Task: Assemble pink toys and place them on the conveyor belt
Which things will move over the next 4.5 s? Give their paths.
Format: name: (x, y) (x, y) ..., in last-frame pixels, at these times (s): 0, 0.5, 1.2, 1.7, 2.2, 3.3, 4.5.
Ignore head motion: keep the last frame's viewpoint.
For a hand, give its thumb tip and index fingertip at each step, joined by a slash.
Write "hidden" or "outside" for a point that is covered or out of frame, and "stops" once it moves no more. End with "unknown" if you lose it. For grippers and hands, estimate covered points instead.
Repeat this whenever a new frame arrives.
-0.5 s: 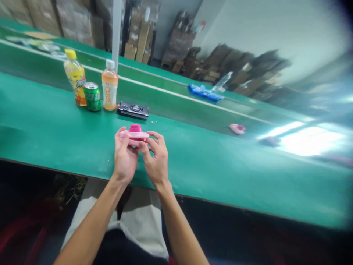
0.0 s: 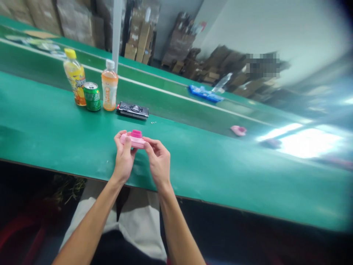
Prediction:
pink toy camera: (135, 140) (134, 130) (178, 102) (186, 103) (196, 103) stops
left hand: (128, 134)/(126, 133) (136, 165)/(136, 144) (111, 160)/(111, 149) (109, 153)/(112, 150) (109, 155)/(112, 150) unknown
right hand: (143, 141)/(143, 139) (147, 168)/(146, 167) (176, 108)/(180, 110) unknown

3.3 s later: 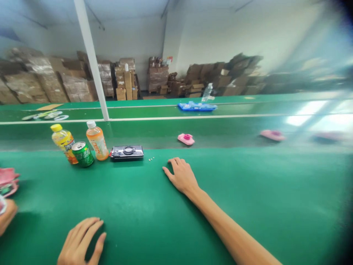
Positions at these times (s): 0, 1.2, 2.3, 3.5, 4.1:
pink toy camera: (7, 182) (7, 182) (150, 219) (144, 223) (130, 258)
right hand: (165, 166)/(168, 162) (135, 183)/(133, 187) (120, 232)/(115, 221) (114, 243)/(112, 228) (117, 228)/(116, 230)

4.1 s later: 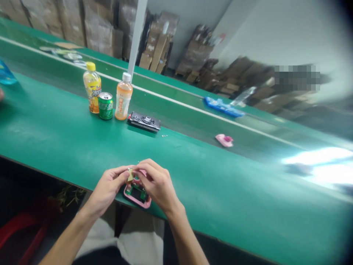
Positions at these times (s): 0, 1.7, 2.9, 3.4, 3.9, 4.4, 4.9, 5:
pink toy camera: (138, 191) (143, 187) (149, 180) (151, 180) (152, 176) (149, 184) (143, 161) (145, 163)
small silver battery: (131, 175) (142, 191) (142, 189) (142, 191) (144, 186) (143, 188) (137, 165) (141, 169)
left hand: (133, 172)/(137, 166) (142, 192)/(137, 188) (130, 183)/(137, 181) (131, 194)/(139, 187) (132, 192)/(141, 185) (134, 193)/(141, 185) (126, 152)/(134, 138) (133, 155)/(140, 140)

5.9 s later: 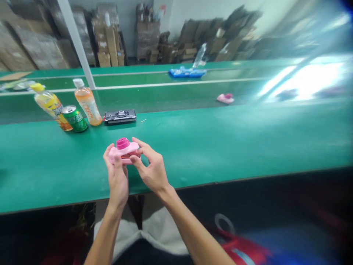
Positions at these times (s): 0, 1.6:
pink toy camera: (124, 152) (166, 95)
left hand: (114, 152)/(115, 144) (108, 167)/(106, 161)

